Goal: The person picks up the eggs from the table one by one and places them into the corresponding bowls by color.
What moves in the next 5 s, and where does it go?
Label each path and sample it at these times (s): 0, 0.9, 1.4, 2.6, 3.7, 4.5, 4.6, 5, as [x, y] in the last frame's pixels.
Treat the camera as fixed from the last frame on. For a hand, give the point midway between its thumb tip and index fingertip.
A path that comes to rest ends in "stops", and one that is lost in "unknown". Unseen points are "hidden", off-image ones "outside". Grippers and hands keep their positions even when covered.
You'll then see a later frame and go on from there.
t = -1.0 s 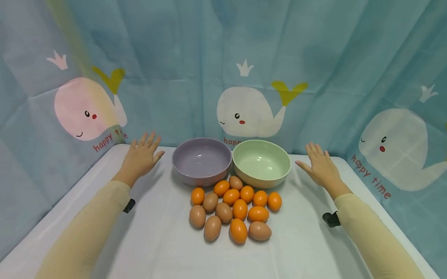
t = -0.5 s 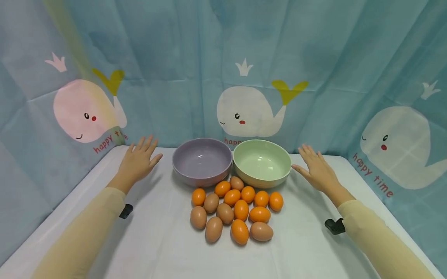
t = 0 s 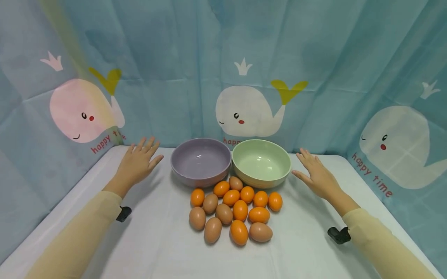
orange egg: [275, 201] [275, 201] [275, 201] [275, 201] [276, 201] [277, 200] [278, 198] [278, 189]
left hand: [155, 150] [161, 153] [160, 152] [168, 159] stops
right hand: [292, 163] [287, 171] [290, 175] [278, 191] [273, 200] [274, 197] [275, 196] [275, 187]

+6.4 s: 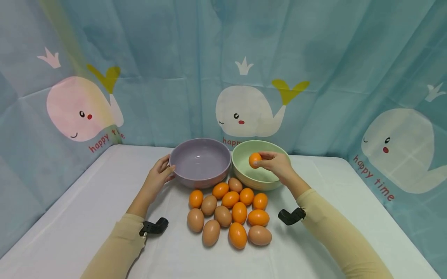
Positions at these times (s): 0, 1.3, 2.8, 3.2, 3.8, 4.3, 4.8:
orange egg: [255, 160] [250, 164] [251, 169] [263, 174] stops
right hand: [252, 157] [245, 162] [246, 163] [253, 157] [263, 170] [268, 183] [268, 191]

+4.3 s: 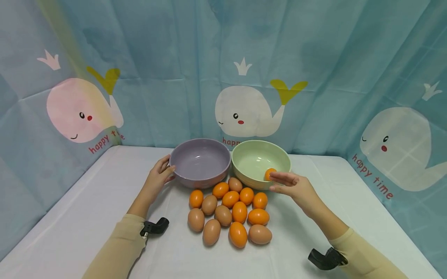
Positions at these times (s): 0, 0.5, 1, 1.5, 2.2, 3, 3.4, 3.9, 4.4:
right hand: [267, 182] [268, 190] [266, 195] [264, 198] [260, 199] [257, 201] [257, 200] [260, 199] [264, 198]

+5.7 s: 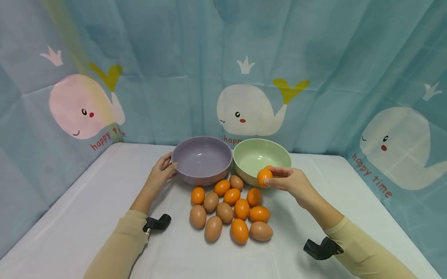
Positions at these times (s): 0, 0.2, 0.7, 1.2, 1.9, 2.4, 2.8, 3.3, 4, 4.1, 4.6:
orange egg: [265, 177] [264, 172] [261, 163] [253, 160] [249, 158] [247, 162] [248, 164] stops
right hand: [262, 175] [262, 170] [258, 161] [250, 157] [245, 156] [243, 160] [243, 162] [243, 164] [248, 160] [250, 160] [257, 176]

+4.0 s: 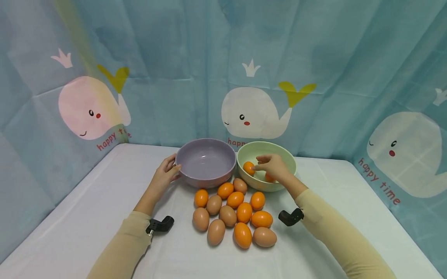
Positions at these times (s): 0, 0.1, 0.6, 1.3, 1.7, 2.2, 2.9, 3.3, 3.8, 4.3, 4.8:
orange egg: [262, 219] [262, 219] [262, 219] [262, 219] [262, 219] [262, 219] [261, 219] [261, 218] [266, 212] [270, 202] [268, 180]
right hand: [251, 163] [253, 163] [261, 180] [263, 202] [260, 208] [262, 212] [260, 218] [260, 218] [265, 210] [269, 200] [267, 177]

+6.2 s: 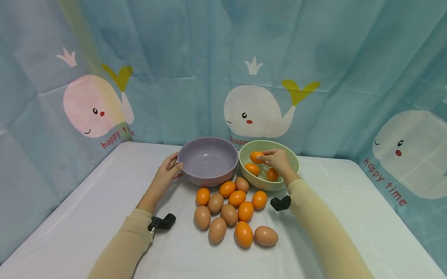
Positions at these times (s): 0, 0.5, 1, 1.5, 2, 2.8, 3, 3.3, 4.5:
right hand: [256, 155] [255, 157] [254, 159] [258, 157] [267, 169] [269, 195] [266, 198] [263, 199] [254, 198]

